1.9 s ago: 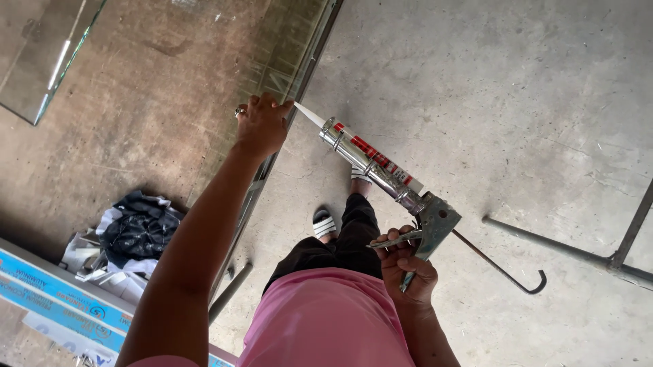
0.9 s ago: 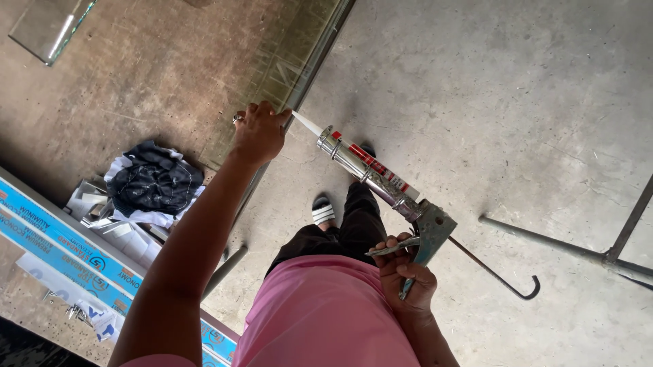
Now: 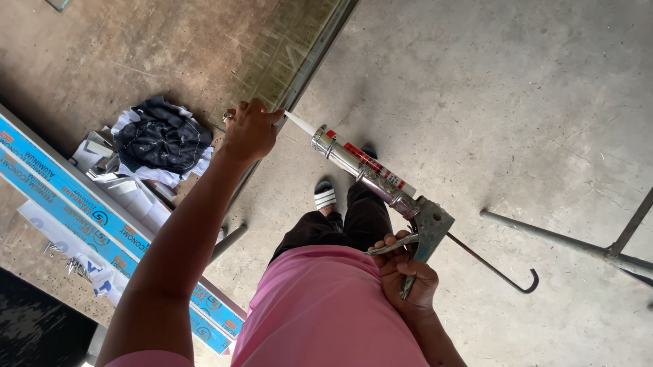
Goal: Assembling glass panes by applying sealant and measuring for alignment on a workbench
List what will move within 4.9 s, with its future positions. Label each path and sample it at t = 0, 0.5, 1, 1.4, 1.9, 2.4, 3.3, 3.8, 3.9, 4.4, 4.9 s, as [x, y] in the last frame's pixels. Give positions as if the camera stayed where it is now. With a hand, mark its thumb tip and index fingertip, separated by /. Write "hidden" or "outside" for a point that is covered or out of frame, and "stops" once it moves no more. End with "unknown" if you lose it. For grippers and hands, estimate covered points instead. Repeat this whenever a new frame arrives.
metal caulking gun with sealant tube: [383, 186] [376, 193] [371, 205] [365, 216] [358, 223] [442, 152] outside outside outside stops
left hand: [272, 123]/[283, 110] [261, 138]/[275, 123] [252, 148]/[268, 135] [247, 154]/[263, 143] [235, 167]/[250, 153] [216, 183]/[219, 172] [312, 212]/[289, 212] [362, 179]/[361, 184] [348, 163]/[348, 166] outside outside
right hand: [401, 270]/[402, 235] [402, 278]/[399, 246] [398, 284]/[395, 251] [391, 292]/[387, 261] [392, 295]/[382, 258] [484, 217]/[481, 180] outside outside outside outside outside

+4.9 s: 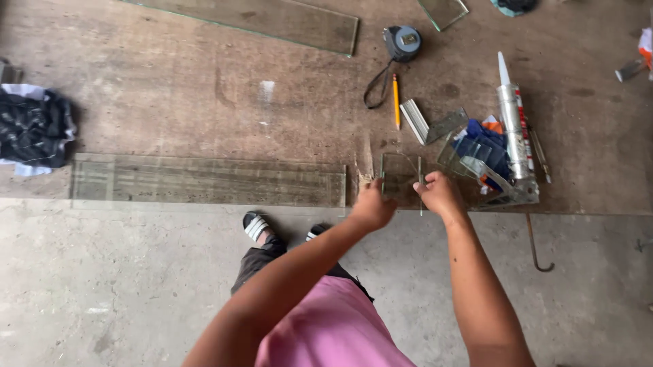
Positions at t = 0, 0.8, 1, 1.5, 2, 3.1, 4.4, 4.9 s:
small square glass pane: [402, 183] [402, 186] [402, 184] [400, 186] [424, 210] [360, 185] stops
left hand: [395, 203]/[382, 181] [408, 202]/[388, 182] [405, 196]/[385, 176] [393, 198]/[379, 177] [263, 191]/[264, 174] [328, 163]/[334, 157] [339, 163]/[351, 169] [336, 164]/[349, 168]
right hand: [413, 186]/[425, 181] [413, 193]/[424, 185] [421, 183]/[423, 179] [410, 185]/[414, 183] [437, 217]/[431, 210] [365, 199]/[371, 198] [359, 192]/[362, 192] [359, 191]/[363, 191]

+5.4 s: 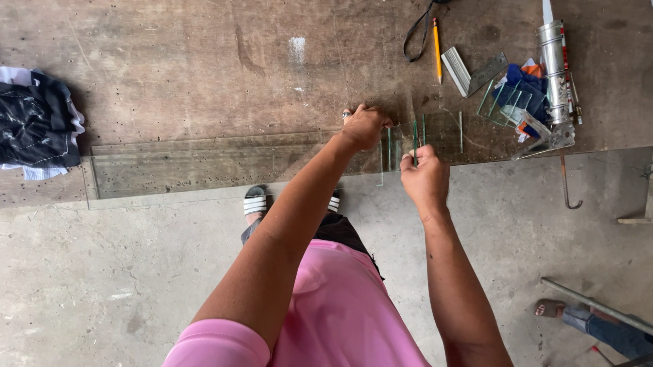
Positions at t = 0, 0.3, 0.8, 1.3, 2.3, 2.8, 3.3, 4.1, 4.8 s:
left hand: [378, 127]/[389, 130] [378, 127]/[389, 130] [377, 127]/[390, 130] [352, 128]/[358, 117] [244, 192]/[245, 150] [241, 193]/[244, 151] [241, 197]/[245, 153] [241, 196]/[245, 151] [338, 176]/[335, 135]

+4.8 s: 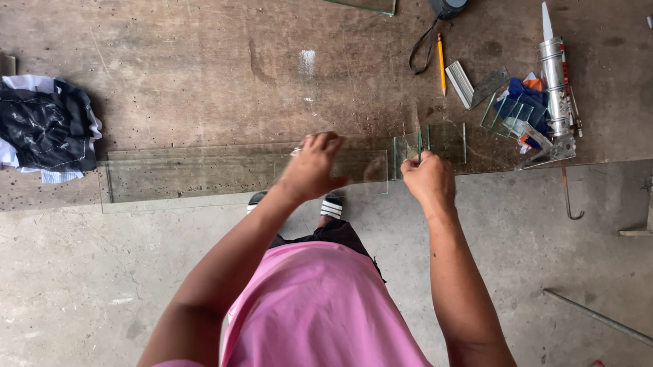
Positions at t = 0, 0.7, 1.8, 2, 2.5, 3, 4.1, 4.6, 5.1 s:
gray and black tape measure: [448, 6] [448, 6] [448, 6] [448, 6] [448, 6] [448, 6] outside [492, 2] [446, 153]
left hand: [346, 182]/[343, 143] [394, 194]/[395, 128] [393, 194]/[387, 131] [394, 194]/[388, 130] [420, 163]/[387, 111] [440, 146]/[397, 102] [431, 140]/[386, 101] [432, 140]/[386, 100] [447, 149]/[393, 104]
right hand: [412, 164]/[414, 168] [410, 160]/[415, 166] [412, 162]/[416, 168] [412, 161]/[418, 166] [421, 146]/[425, 162] [449, 141]/[446, 141] [434, 3]/outside [489, 8]/outside [440, 153]/[451, 141]

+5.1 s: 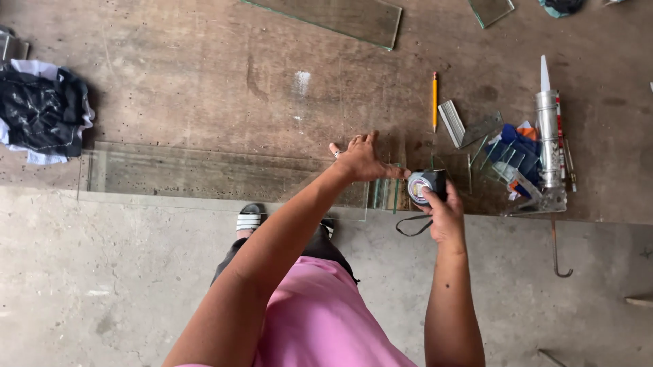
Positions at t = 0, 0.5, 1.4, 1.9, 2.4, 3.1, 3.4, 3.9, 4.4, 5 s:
gray and black tape measure: [426, 187] [409, 192] [405, 195] [397, 196] stops
right hand: [424, 186]/[437, 177] [397, 193]/[415, 173] [390, 206]/[418, 178] [388, 212]/[409, 173] [384, 210]/[406, 170] stops

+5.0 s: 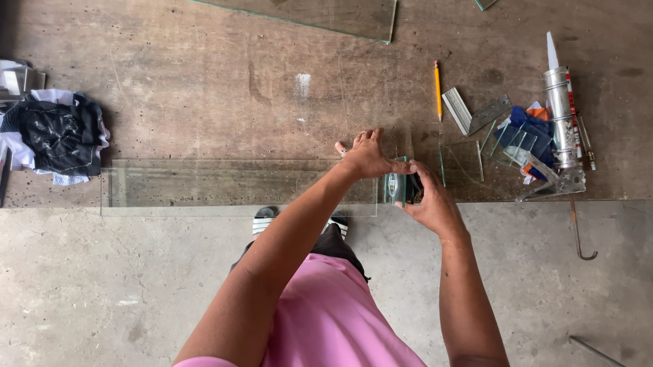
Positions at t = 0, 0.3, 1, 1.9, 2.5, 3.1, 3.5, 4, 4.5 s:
left hand: [425, 175]/[383, 127] [425, 177]/[384, 129] [417, 163]/[378, 130] [287, 188]/[284, 165] [281, 190]/[278, 169] [263, 192]/[261, 168] [249, 197]/[251, 168] [248, 184]/[241, 164] [183, 213]/[195, 217]
right hand: [397, 205]/[411, 163] [395, 204]/[408, 159] [408, 220]/[426, 158] [558, 191]/[562, 197] [548, 175]/[553, 191] [568, 180]/[566, 199] [533, 218]/[520, 228] [368, 204]/[365, 209] [369, 207]/[368, 213]

